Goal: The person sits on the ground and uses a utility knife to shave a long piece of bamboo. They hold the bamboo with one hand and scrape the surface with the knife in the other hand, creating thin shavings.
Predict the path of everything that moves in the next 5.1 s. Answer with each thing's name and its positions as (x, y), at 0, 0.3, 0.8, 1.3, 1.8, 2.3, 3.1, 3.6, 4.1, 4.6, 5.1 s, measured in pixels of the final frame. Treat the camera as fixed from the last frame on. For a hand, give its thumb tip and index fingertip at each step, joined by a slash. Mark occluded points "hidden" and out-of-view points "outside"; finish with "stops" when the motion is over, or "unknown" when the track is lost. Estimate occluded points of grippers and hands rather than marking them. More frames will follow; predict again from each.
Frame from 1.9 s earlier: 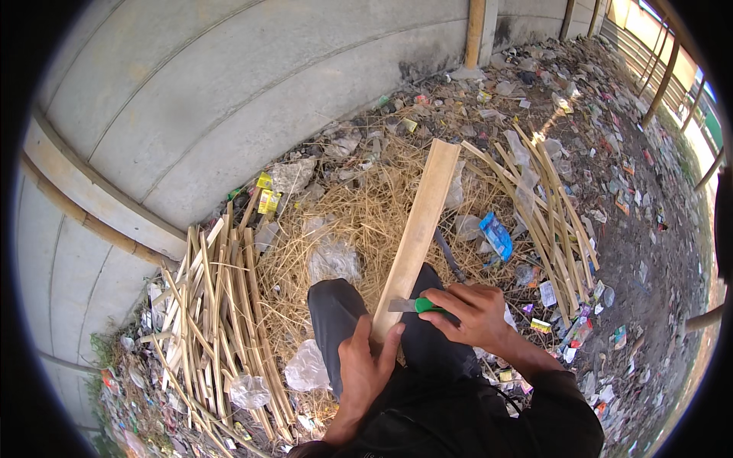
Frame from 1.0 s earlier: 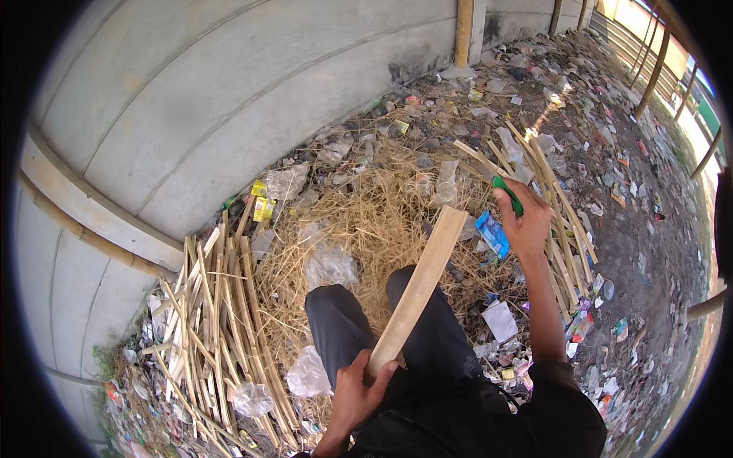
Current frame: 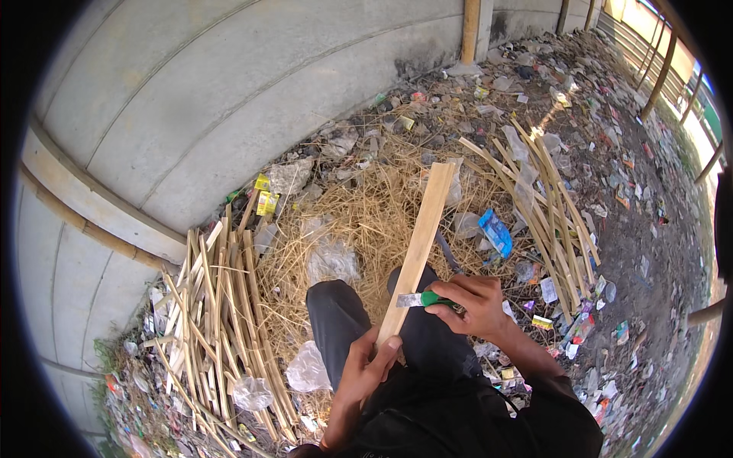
green utility knife: (428, 299) (487, 216) (416, 316) (460, 243) (442, 263) (485, 223) (422, 301) (431, 288) (426, 290) (447, 277) (420, 309)
wide pointed bamboo strip: (401, 301) (392, 344) (400, 299) (399, 330) (397, 314) (414, 293) (420, 255) (406, 273) (410, 264) (407, 278) (420, 255)
left hand: (397, 338)/(401, 340) (392, 359)/(396, 365) (395, 336)/(392, 334) (398, 353)/(401, 358) (400, 337)/(386, 337) (384, 353)/(375, 349) (381, 346)/(383, 363) (377, 352)/(379, 366) (382, 347)/(380, 362) (387, 350)/(381, 351) (396, 334)/(390, 338)
right hand: (429, 304)/(435, 286) (478, 224)/(489, 208) (416, 325)/(421, 306) (456, 252)/(464, 238) (430, 266)/(425, 273) (465, 227)/(461, 237) (423, 308)/(431, 287) (432, 298)/(434, 280) (427, 297)/(432, 282) (442, 284)/(447, 273) (416, 320)/(422, 303)

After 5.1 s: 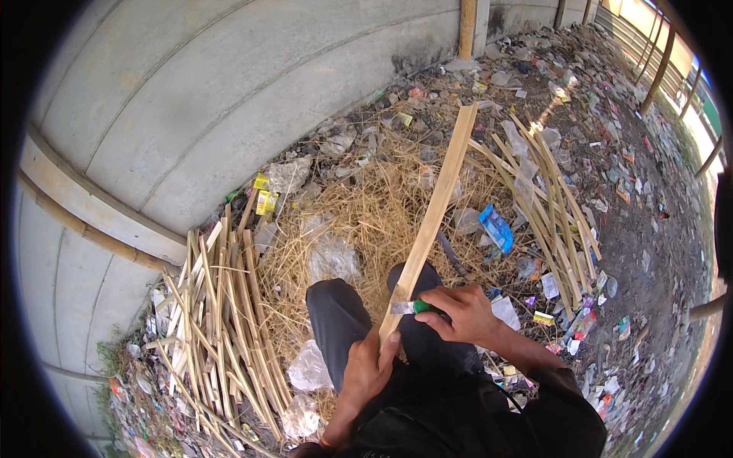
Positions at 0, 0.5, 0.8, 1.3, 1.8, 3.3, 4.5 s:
green utility knife: (420, 307) (421, 298) (497, 207) (421, 304) (438, 276) (457, 236) hidden
wide pointed bamboo strip: (420, 252) (411, 266) (407, 319) (418, 264) (409, 280) (339, 331) (321, 325)
left hand: (397, 332)/(391, 336) (389, 341)/(379, 349) (382, 366)/(371, 372) (396, 336)/(381, 344) (387, 349)/(376, 356) (338, 354)/(315, 354) (332, 337)/(317, 319)
right hand: (416, 318)/(423, 301) (417, 309)/(425, 292) (487, 215)/(494, 208) (418, 316)/(425, 301) (440, 275)/(447, 263) (442, 251)/(453, 225) (550, 281)/(551, 282)

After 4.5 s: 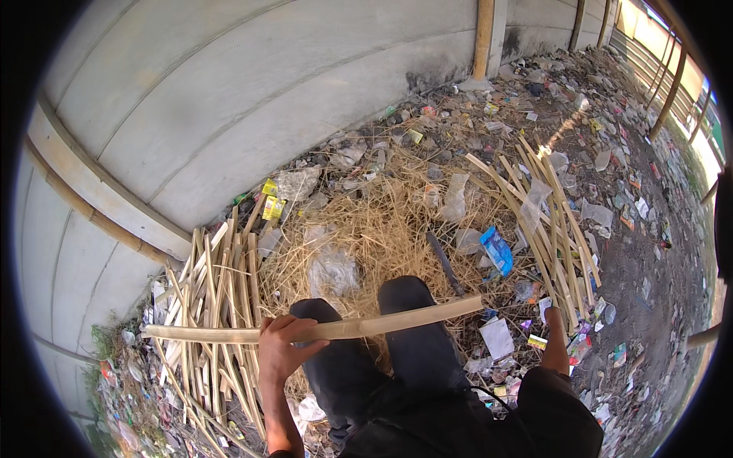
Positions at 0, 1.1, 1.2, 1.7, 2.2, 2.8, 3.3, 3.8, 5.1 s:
green utility knife: hidden hidden (536, 324) (535, 341) (541, 326) (534, 284) (561, 291) (508, 231) (457, 295)
wide pointed bamboo strip: (315, 331) (322, 308) (317, 301) (349, 228) (434, 235) (458, 241) stops
narrow greenish bamboo strip: hidden (519, 257) (515, 259) (536, 286) (525, 229) (380, 186) (210, 162) (384, 197) (414, 251)
left hand: (324, 344)/(311, 325) (315, 327)/(299, 309) (310, 320)/(295, 303) (383, 250)/(381, 231) (453, 248)/(461, 228) (407, 192)/(411, 183) (244, 167)/(255, 158) (314, 320)/(332, 329) (382, 323)/(392, 330)
right hand: (546, 309)/(547, 310) (525, 328)/(539, 322) (524, 327)/(535, 318) (530, 340)/(541, 321) (535, 327)/(553, 289) (529, 274)/(526, 258) (549, 290)/(554, 285) (499, 221)/(483, 198) (453, 304)/(454, 287)

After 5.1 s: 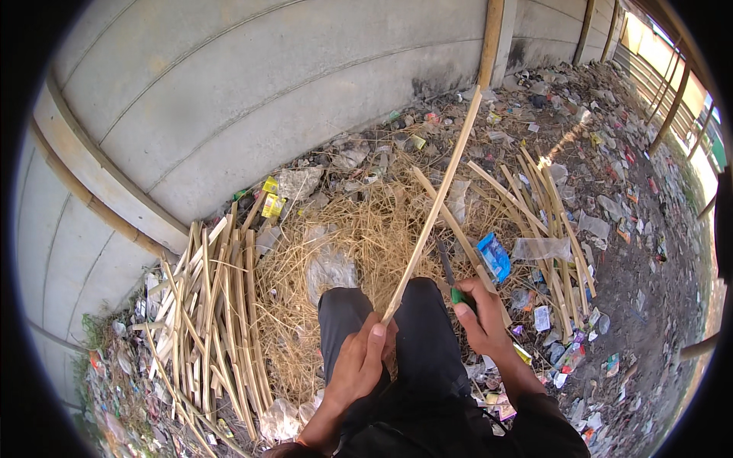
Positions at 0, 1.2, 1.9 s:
green utility knife: (458, 297) (418, 320) (504, 252)
narrow greenish bamboo strip: (417, 252) (428, 272) (414, 312)
left hand: (383, 322)/(392, 330) (394, 336)/(381, 334) (385, 350)/(378, 354)
right hand: (454, 305)/(455, 289) (416, 331)/(420, 312) (491, 261)/(499, 247)

